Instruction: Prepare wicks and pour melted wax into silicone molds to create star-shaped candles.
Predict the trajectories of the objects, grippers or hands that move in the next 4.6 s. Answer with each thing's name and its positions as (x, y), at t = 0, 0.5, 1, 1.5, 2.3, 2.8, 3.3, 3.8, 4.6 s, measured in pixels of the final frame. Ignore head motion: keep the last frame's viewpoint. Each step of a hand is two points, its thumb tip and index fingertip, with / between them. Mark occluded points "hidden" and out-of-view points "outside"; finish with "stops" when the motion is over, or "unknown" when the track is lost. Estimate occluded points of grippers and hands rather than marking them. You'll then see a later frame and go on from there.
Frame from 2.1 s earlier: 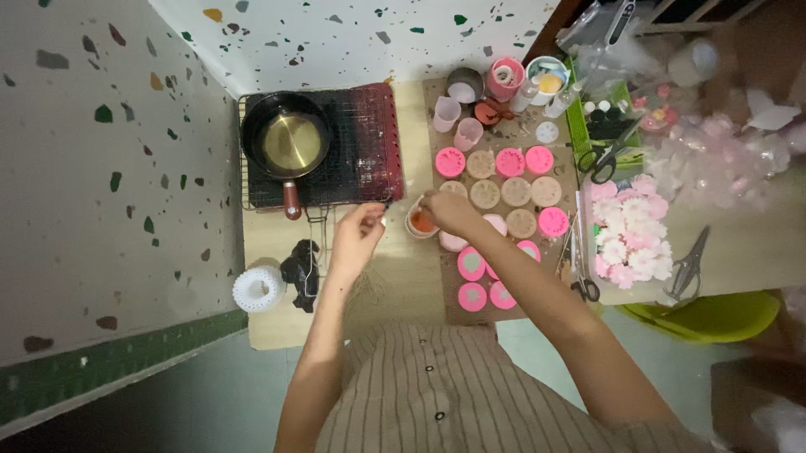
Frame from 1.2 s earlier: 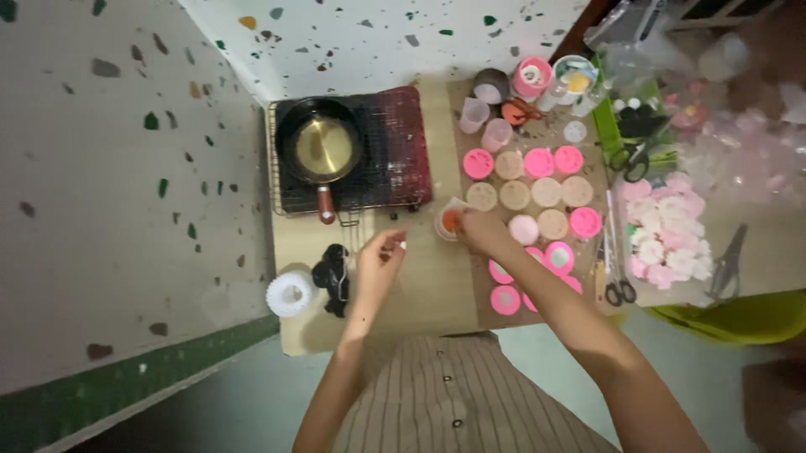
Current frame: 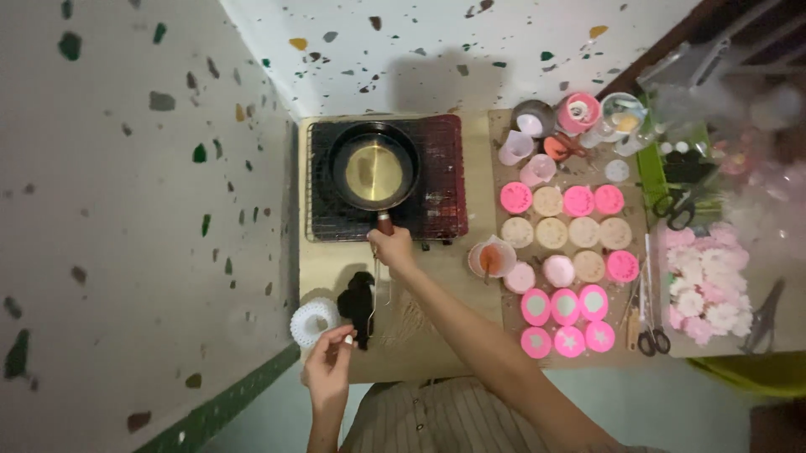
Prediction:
black saucepan with wooden handle: (374, 167) (500, 137) (612, 149) (632, 144) (624, 141) (621, 138) (621, 132) (608, 122) (593, 116)
left hand: (346, 341)/(348, 331) (378, 317)/(383, 311) (431, 322)/(434, 314) (468, 321)/(467, 317) (473, 325)/(473, 317) (470, 326)/(469, 316) (467, 323)/(467, 316) (463, 323)/(462, 314) (449, 327)/(447, 317)
right hand: (370, 234)/(375, 241) (485, 215)/(486, 221) (585, 215)/(588, 220) (605, 210)/(609, 218) (605, 206)/(609, 214) (603, 203)/(607, 210) (603, 201)/(608, 205) (593, 190)/(595, 194) (581, 182)/(585, 188)

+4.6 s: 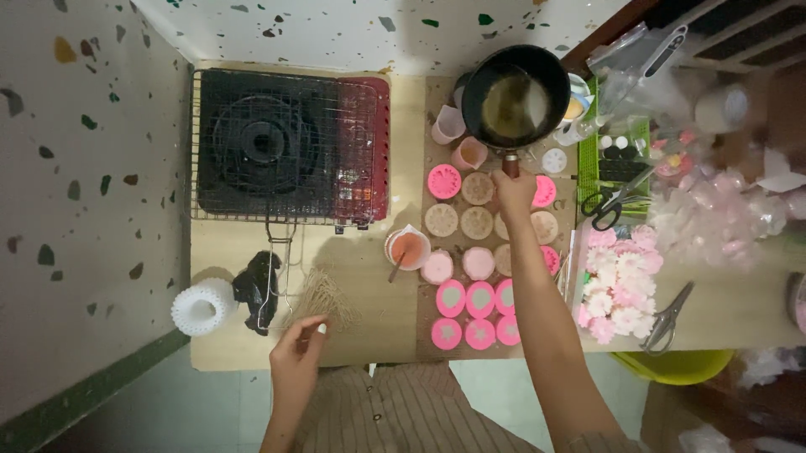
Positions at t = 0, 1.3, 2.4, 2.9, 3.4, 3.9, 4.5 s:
black saucepan with wooden handle: (515, 98) (515, 92) (454, 81) (245, 152) (199, 162) (205, 162) (222, 172)
left hand: (321, 330)/(323, 318) (320, 332)/(322, 321) (303, 336)/(309, 325) (256, 360)/(264, 349) (233, 390)/(240, 377) (240, 388)/(246, 371) (304, 348)/(311, 334)
right hand: (496, 172)/(500, 179) (500, 168)/(505, 174) (463, 185)/(469, 184) (290, 226)/(297, 230) (239, 225)/(248, 232) (237, 228)/(243, 231) (392, 269)/(394, 256)

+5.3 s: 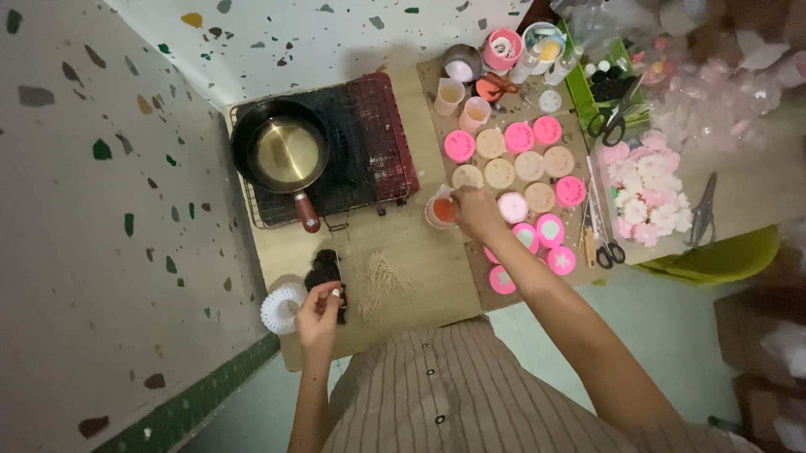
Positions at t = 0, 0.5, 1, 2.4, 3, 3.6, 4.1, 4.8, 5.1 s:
thin stirring stick: (450, 205) (447, 203) (440, 206) (450, 202) (450, 200) (451, 202) (446, 206) (423, 210) (423, 210)
left hand: (335, 294)/(336, 286) (321, 294)/(322, 285) (320, 295)/(322, 288) (316, 298)/(317, 289) (316, 295)/(317, 287) (317, 289)/(319, 283) (314, 291)/(315, 284) (302, 322)/(303, 313) (293, 344)/(294, 334)
right hand: (452, 199)/(448, 195) (450, 200)/(450, 198) (441, 213)/(438, 207) (455, 199)/(457, 197) (452, 200)/(452, 196) (457, 199)/(460, 198) (451, 207)/(455, 207) (348, 214)/(354, 208) (315, 215)/(318, 224)

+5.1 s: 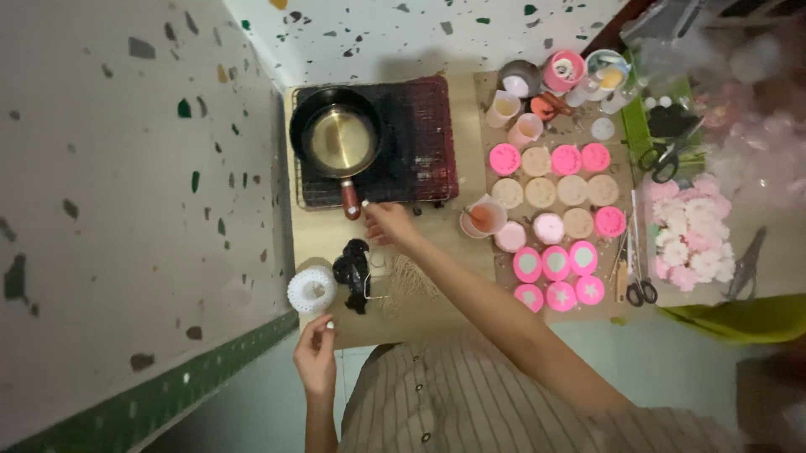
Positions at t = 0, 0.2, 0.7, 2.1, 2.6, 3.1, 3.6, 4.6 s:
thin stirring stick: (474, 215) (474, 215) hidden (495, 214) (497, 215) (496, 213) (495, 215) (536, 242)
left hand: (328, 326)/(330, 318) (332, 323)/(334, 316) (382, 290)/(383, 282) (486, 254)/(469, 214) (485, 251)/(470, 213) (478, 250)/(468, 215) (475, 268)/(467, 244) (463, 256)/(458, 269)
right hand: (367, 206)/(366, 216) (395, 221)/(393, 214) (480, 206)/(482, 205) (502, 216)/(500, 213) (505, 220)/(500, 218) (502, 217)/(496, 207) (499, 217)/(496, 210) (552, 257)/(544, 248)

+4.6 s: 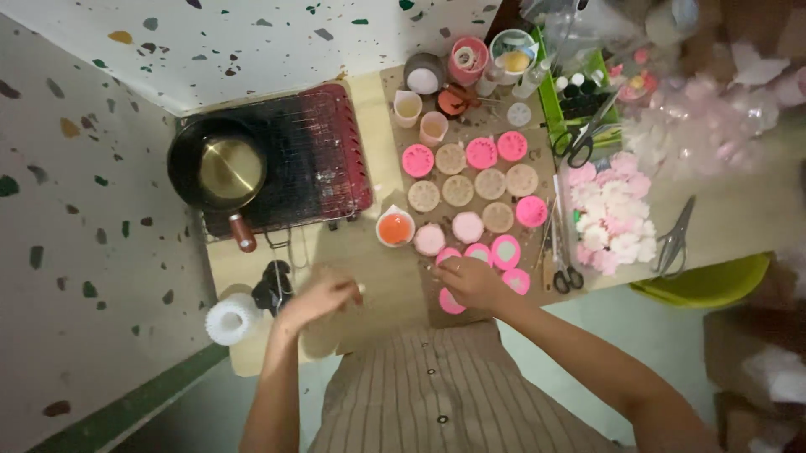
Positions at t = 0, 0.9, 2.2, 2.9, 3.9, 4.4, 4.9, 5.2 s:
thin stirring stick: (429, 267) (443, 120) (442, 122) (443, 124) (439, 122) stops
left hand: (356, 290)/(357, 300) (428, 142)/(423, 146) (426, 144)/(423, 146) (426, 144)/(424, 145) (426, 144)/(422, 144) (425, 147)/(425, 142) (431, 146)/(437, 147) (432, 146)/(432, 147)
right hand: (445, 281)/(436, 273) (452, 124)/(439, 117) (447, 123)/(443, 118) (450, 127)/(450, 126) (445, 125)/(443, 121) (444, 116)/(442, 114) stops

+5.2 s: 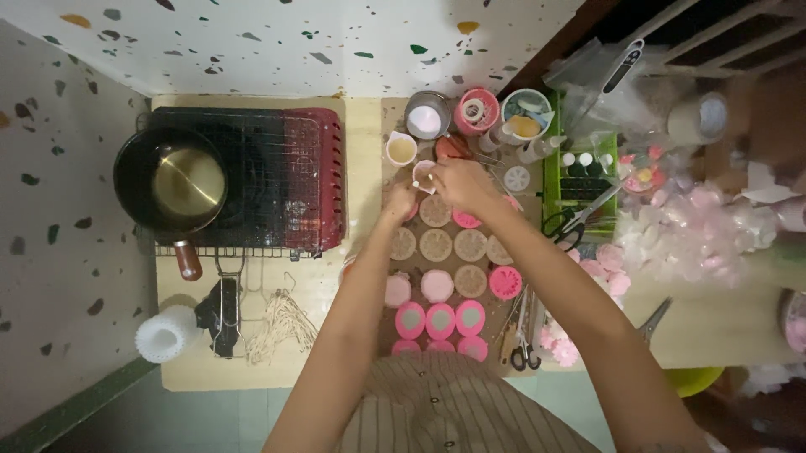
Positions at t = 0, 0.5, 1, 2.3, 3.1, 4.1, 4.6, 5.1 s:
left hand: (418, 183)/(418, 181) (416, 182)/(419, 176) (415, 181)/(416, 184) (405, 184)/(410, 170) (398, 165)/(383, 135) (403, 167)/(389, 129) stops
right hand: (433, 180)/(430, 175) (432, 182)/(425, 175) (431, 180)/(424, 174) (452, 197)/(444, 177) (406, 153)/(408, 151) (396, 145)/(399, 146) (395, 141)/(398, 141) (393, 137)/(400, 137)

